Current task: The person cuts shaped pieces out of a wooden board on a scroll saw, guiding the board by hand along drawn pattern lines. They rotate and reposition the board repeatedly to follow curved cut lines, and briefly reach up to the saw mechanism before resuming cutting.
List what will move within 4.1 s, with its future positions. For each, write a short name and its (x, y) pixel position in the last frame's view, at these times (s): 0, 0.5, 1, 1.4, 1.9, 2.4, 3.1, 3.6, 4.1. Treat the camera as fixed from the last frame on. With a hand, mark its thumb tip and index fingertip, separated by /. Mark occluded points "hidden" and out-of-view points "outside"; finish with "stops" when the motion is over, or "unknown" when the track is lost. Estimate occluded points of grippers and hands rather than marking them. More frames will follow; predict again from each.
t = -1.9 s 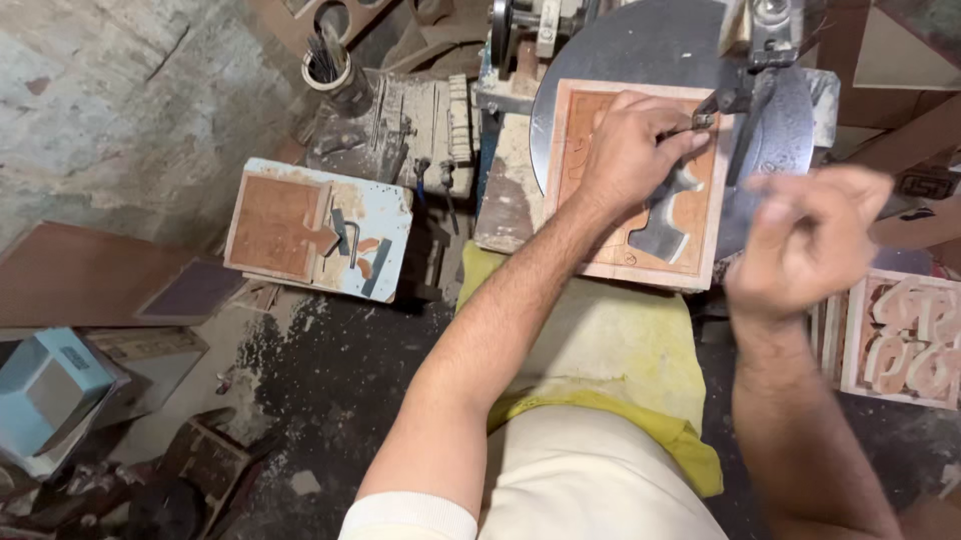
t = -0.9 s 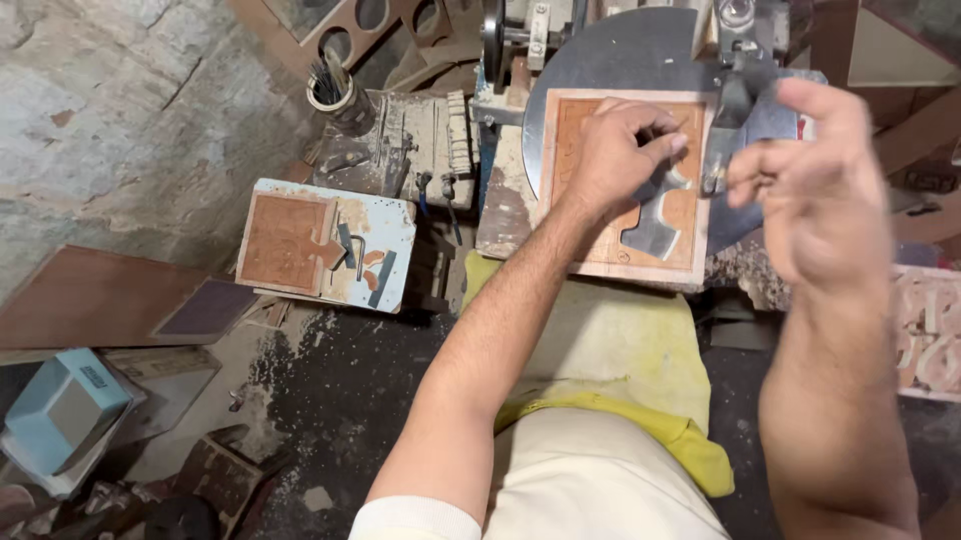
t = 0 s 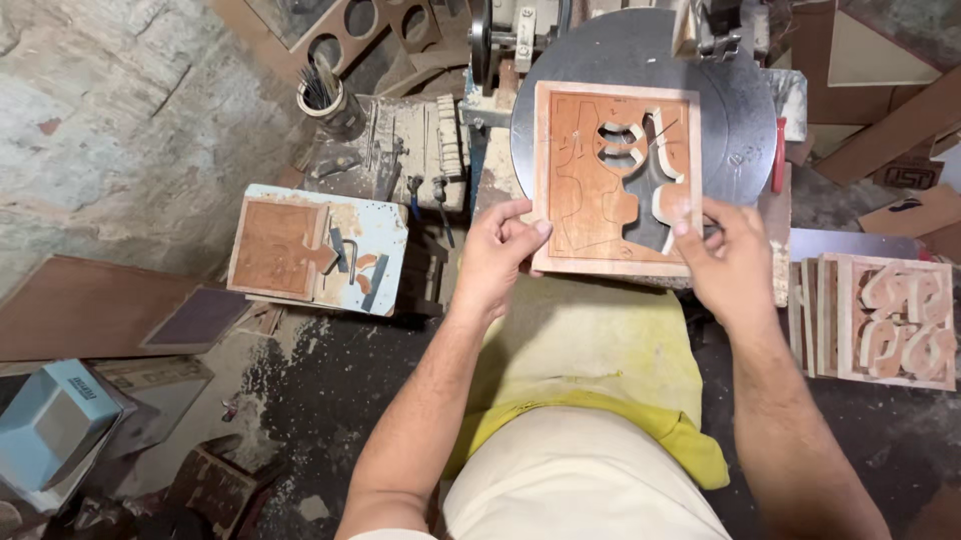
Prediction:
wooden pattern board with cutouts: (617, 180) (698, 156) (723, 173) (723, 173) (723, 176) (724, 181) (703, 186) (682, 190) (686, 190)
metal upper arm of the scroll saw: (712, 27) (712, 27) (712, 27) (712, 27) (712, 27) (712, 27) (712, 27) (712, 27) (722, 79)
left hand: (544, 228)/(535, 207) (582, 175)/(606, 161) (636, 110)/(670, 119) (643, 122)/(662, 116) (643, 115)/(665, 127) (650, 123)/(671, 132) (628, 126)/(643, 137) (625, 152)/(619, 115) (663, 132)/(659, 89)
right hand: (683, 225)/(698, 205) (805, 210)/(798, 192) (813, 232)/(818, 215) (809, 230)/(814, 211) (809, 234)/(812, 213) (809, 238)/(815, 219) (781, 234)/(790, 214) (770, 183)/(807, 148) (735, 27)/(744, 13)

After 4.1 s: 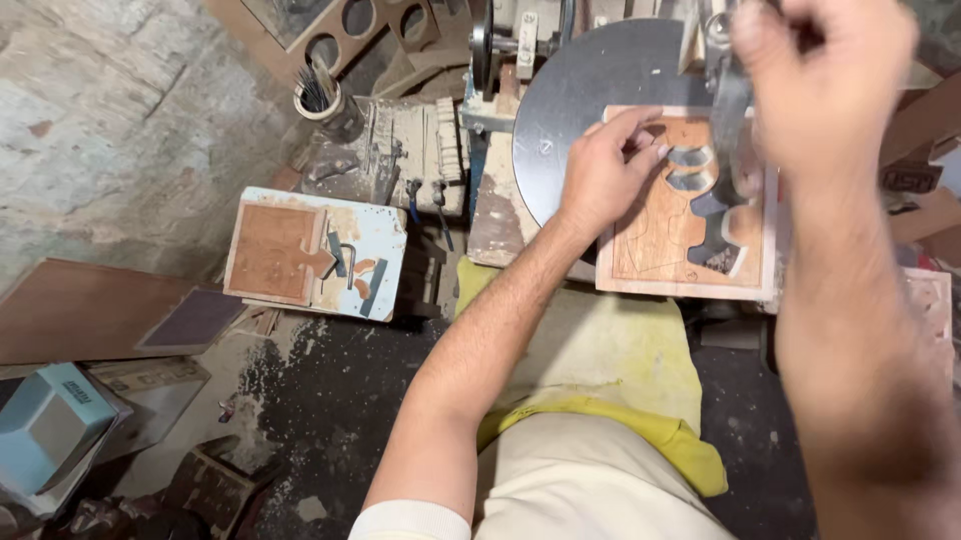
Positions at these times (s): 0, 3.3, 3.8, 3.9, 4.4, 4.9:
wooden pattern board with cutouts: (689, 202) hidden hidden hidden (622, 114) (603, 109)
metal upper arm of the scroll saw: (730, 98) hidden hidden hidden hidden (702, 86)

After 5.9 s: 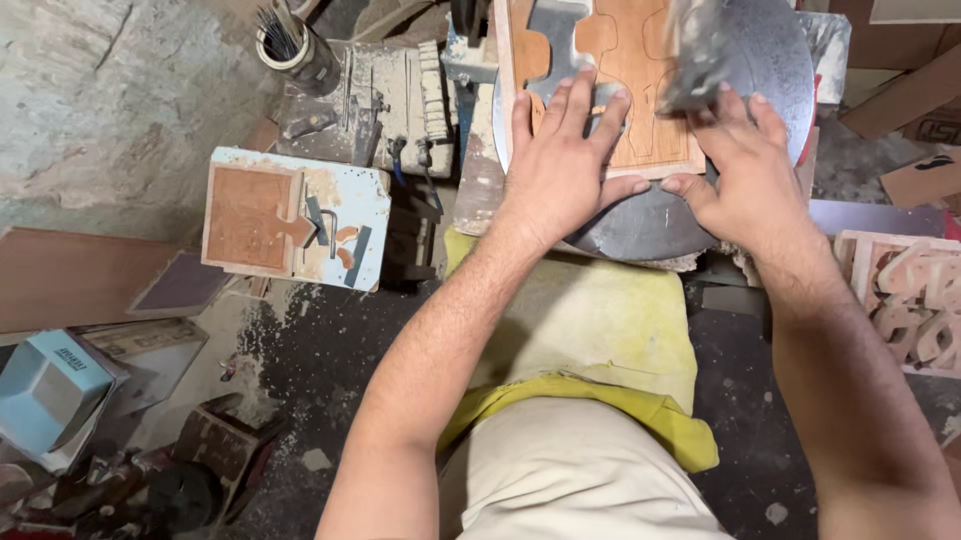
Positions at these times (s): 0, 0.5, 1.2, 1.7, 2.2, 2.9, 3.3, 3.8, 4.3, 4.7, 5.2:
wooden pattern board with cutouts: (601, 78) (603, 77) (607, 73) (608, 69) (608, 64) (610, 60) (612, 53) (612, 46) (613, 40) (603, 44) (569, 88)
left hand: (642, 187)/(618, 92) (642, 184)/(625, 89) (641, 182)/(627, 81) (645, 174)/(631, 75) (645, 170)/(629, 68) (644, 163)/(634, 60) (644, 159)/(633, 56) (644, 155)/(632, 50) (642, 154)/(634, 52) (646, 149)/(625, 51) (647, 185)/(589, 89)
right hand: (666, 184)/(691, 108) (667, 180)/(693, 119) (666, 179)/(694, 108) (673, 173)/(696, 104) (666, 164)/(698, 95) (667, 160)/(677, 112) (666, 152)/(696, 103) (663, 146)/(686, 98) (661, 162)/(688, 126) (665, 155)/(686, 119) (675, 121)/(672, 104)

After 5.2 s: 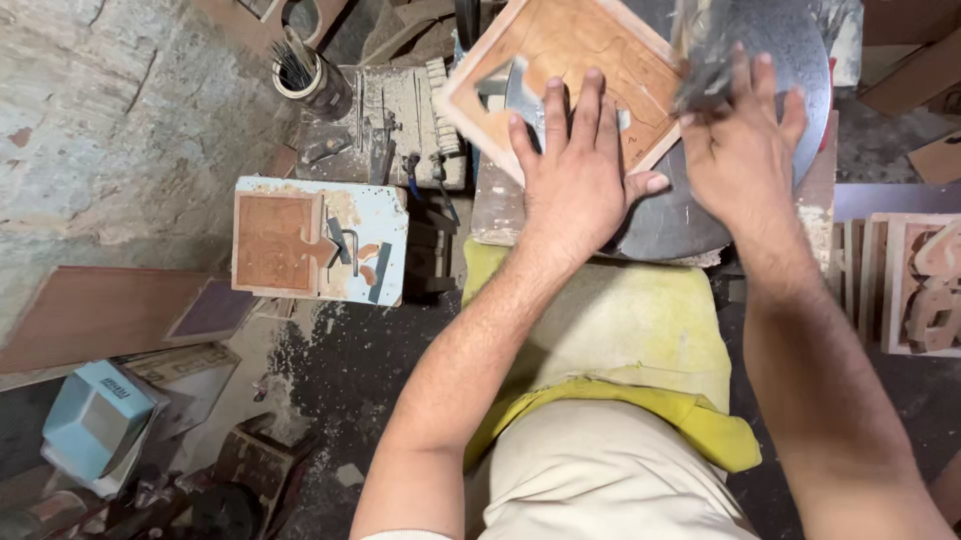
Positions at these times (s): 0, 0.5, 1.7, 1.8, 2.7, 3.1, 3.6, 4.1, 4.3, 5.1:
wooden pattern board with cutouts: (578, 93) (577, 161) (576, 154) (577, 152) (584, 161) (614, 180) (666, 205) (667, 207) (663, 202) (657, 195)
left hand: (664, 183)/(599, 93) (600, 187)/(572, 121) (490, 175)/(485, 156) (491, 175)/(488, 156) (602, 118)/(622, 73) (602, 142)/(601, 93) (616, 164)/(612, 107) (626, 135)/(634, 77) (626, 133)/(635, 75) (628, 119)/(644, 63)
right hand: (688, 117)/(684, 100) (693, 110)/(682, 57) (684, 97)/(688, 76) (691, 97)/(704, 61) (689, 106)/(690, 62) (679, 92)/(726, 8) (653, 78)/(718, 21) (706, 147)/(723, 124) (701, 154)/(705, 125) (702, 146)/(713, 129)

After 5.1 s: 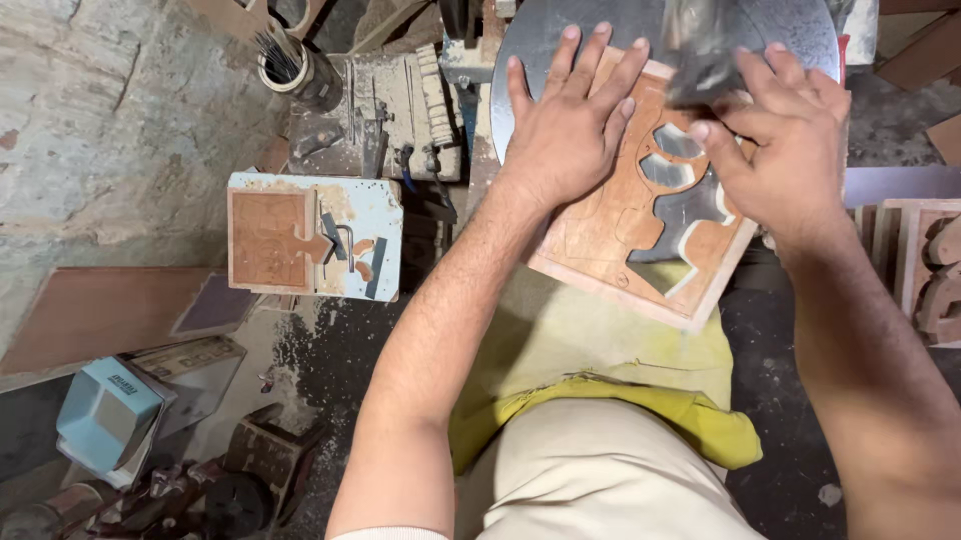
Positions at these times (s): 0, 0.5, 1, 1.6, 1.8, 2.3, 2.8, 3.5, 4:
wooden pattern board with cutouts: (655, 187) (662, 183) (687, 177) (706, 163) (710, 159) (715, 156) (709, 151) (707, 144) (702, 142)
left hand: (624, 108)/(640, 47) (627, 102)/(637, 39) (621, 116)/(618, 51) (622, 130)/(604, 64) (626, 129)/(603, 64) (626, 127)/(598, 64) (624, 115)/(604, 51) (625, 96)/(613, 31) (628, 87)/(622, 22)
right hand: (702, 136)/(714, 116) (708, 127)/(718, 106) (713, 112)/(716, 85) (727, 85)/(712, 62) (732, 79)/(719, 60) (735, 71)/(699, 63) (724, 89)/(716, 53) (719, 68)/(712, 44) (739, 67)/(730, 56)

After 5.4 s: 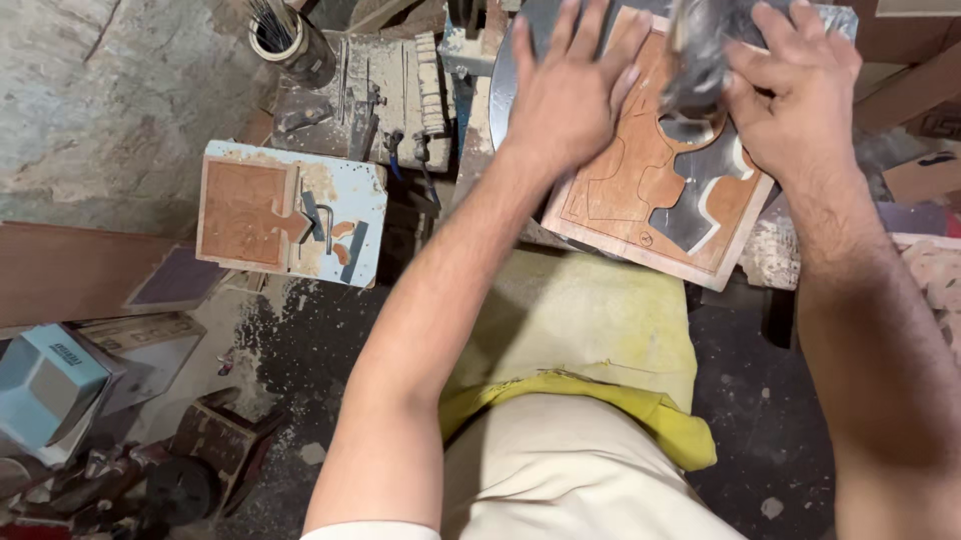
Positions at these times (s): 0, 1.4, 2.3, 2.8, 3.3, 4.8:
wooden pattern board with cutouts: (676, 150) (667, 140) (660, 131) (655, 126) (651, 119) (643, 115)
left hand: (630, 74)/(641, 18) (593, 126)/(604, 83) (596, 103)/(615, 66) (598, 94)/(620, 55) (598, 85)/(625, 49) (614, 77)/(651, 41)
right hand: (738, 88)/(733, 60) (737, 109)/(743, 73) (737, 110)/(750, 66) (735, 105)/(734, 89) (737, 128)/(758, 76) (728, 131)/(756, 80)

